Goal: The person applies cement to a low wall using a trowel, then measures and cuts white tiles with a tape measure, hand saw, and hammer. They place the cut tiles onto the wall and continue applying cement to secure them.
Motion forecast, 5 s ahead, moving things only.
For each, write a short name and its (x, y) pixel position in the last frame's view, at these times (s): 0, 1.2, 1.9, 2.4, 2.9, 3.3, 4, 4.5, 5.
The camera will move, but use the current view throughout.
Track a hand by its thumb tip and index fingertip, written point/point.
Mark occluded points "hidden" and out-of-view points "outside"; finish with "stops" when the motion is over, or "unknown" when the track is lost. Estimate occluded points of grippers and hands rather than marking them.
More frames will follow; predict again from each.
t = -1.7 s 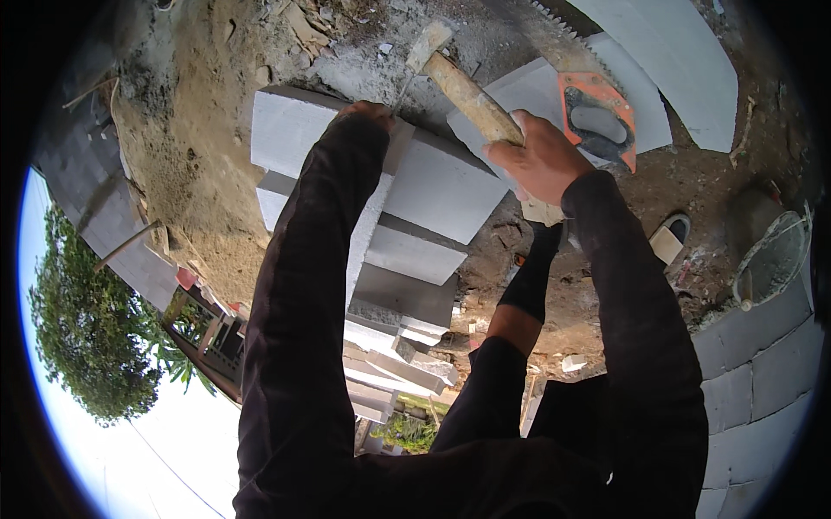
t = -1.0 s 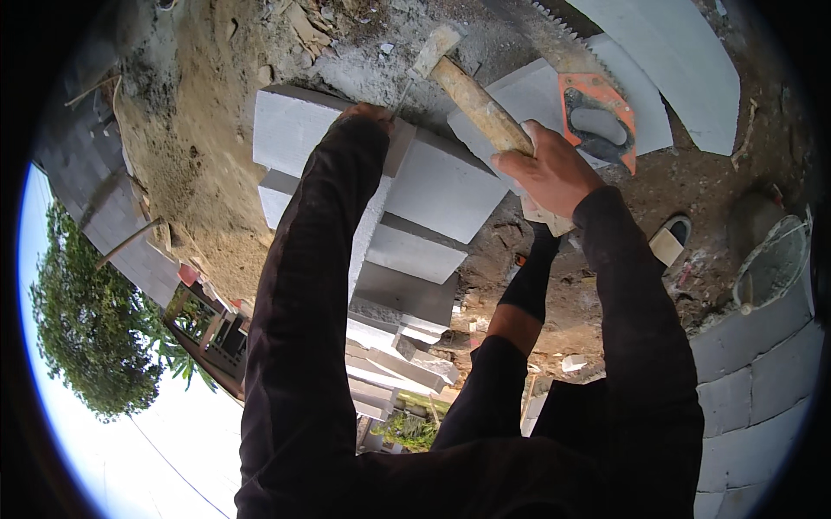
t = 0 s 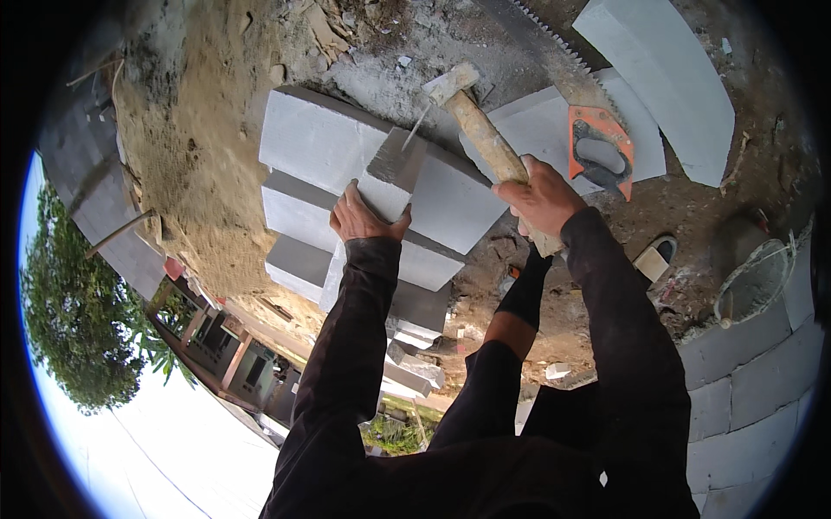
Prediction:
wooden-handled hammer: (493, 148) (517, 111) (489, 159) (557, 99) (470, 172) (489, 176) (680, 146) stops
cement trowel: (727, 309) (727, 309) (727, 309) (727, 309) (727, 309) (727, 309) (727, 309) (729, 287) (732, 340)
left hand: (403, 208)/(351, 180) (405, 215)/(352, 187) (408, 218)/(358, 186) (407, 216)/(357, 184) (407, 212)/(358, 179) (402, 210)/(353, 180) (381, 197)/(325, 177) (636, 304)/(628, 271) (739, 264)/(713, 217)
right hand: (512, 174)/(532, 161) (530, 161)/(547, 157) (497, 196)/(516, 191) (517, 154)/(531, 157) (483, 197)/(501, 200) (506, 223)/(527, 216) (707, 324)/(706, 325) (726, 301)/(728, 305) (709, 376)/(713, 364)

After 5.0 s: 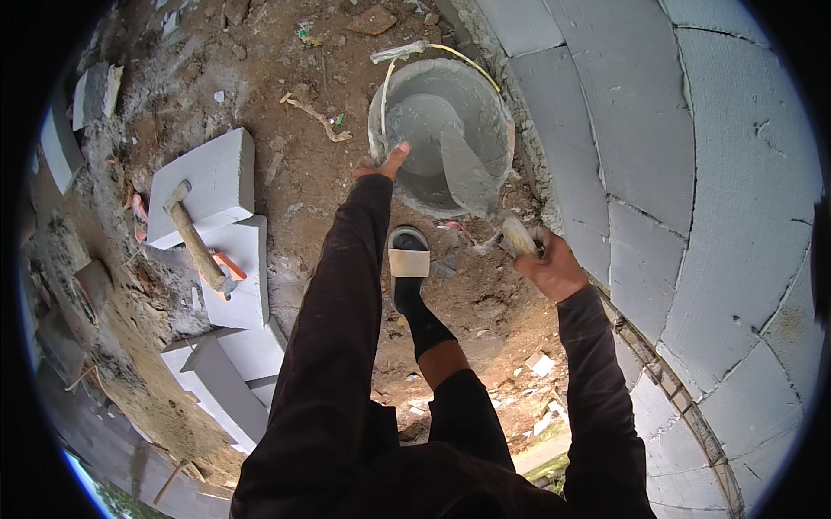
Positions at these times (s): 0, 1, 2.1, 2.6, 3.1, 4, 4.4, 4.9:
cement trowel: (480, 197) hidden (579, 512) (539, 511) (582, 492) hidden hidden hidden
grey cement bucket: (440, 138) (441, 514) (553, 503) outside outside (661, 480) (663, 447) (639, 412)
left hand: (402, 146)/(356, 161) (415, 506)/(386, 485) (548, 509)/(545, 494) outside outside (677, 477)/(669, 469) (674, 451)/(687, 401) (645, 405)/(620, 312)
right hand: (515, 261)/(523, 236) (483, 491)/(493, 471) (568, 516)/(579, 501) (533, 516)/(541, 499) (574, 499)/(581, 476) outside unknown

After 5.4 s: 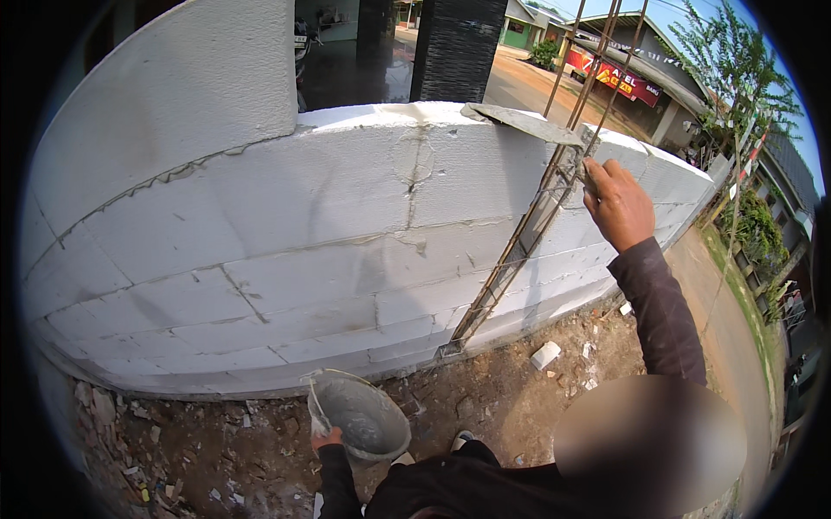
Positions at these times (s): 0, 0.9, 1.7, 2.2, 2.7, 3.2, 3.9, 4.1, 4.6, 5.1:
cement trowel: (548, 132) (483, 350) (450, 345) (394, 118) (461, 162) (470, 165) (482, 169) (505, 111) (532, 112) (418, 103)
grey cement bucket: (360, 418) (373, 413) (388, 388) (357, 415) (337, 427) (364, 409) (364, 399) (357, 407) (346, 427) (349, 426)
left hand: (337, 428)/(320, 428) (355, 412)/(347, 412) (363, 391)/(357, 388) (339, 424)/(330, 429) (318, 436)/(311, 440) (355, 404)/(340, 407) (336, 409)/(328, 411) (330, 416)/(321, 421) (324, 437)/(311, 438) (327, 437)/(311, 437)
right hand: (602, 192)/(598, 166) (520, 375)/(525, 363) (499, 365)/(493, 364) (459, 167)/(454, 140) (506, 226)/(507, 197) (418, 407)/(424, 399) (539, 227)/(534, 226) (544, 171)/(548, 147) (569, 162)/(582, 153) (489, 144)/(486, 132)

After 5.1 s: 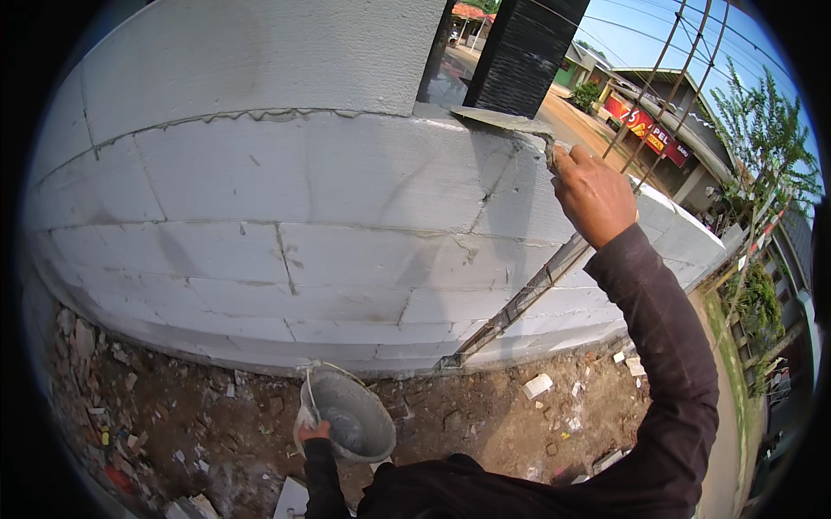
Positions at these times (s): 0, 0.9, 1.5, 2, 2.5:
cement trowel: (519, 126) (469, 382) (447, 399) (629, 175) (637, 176)
grey cement bucket: (348, 415) (371, 409) (403, 395) (373, 405) (366, 410)
left hand: (324, 422)/(306, 420) (358, 408)/(349, 406) (374, 391)/(366, 396) (347, 408)/(333, 404) (340, 411)/(330, 406)
right hand: (570, 177)/(569, 166) (495, 399)/(505, 396) (475, 416)/(471, 424) (624, 229)/(631, 223) (647, 226)/(655, 221)

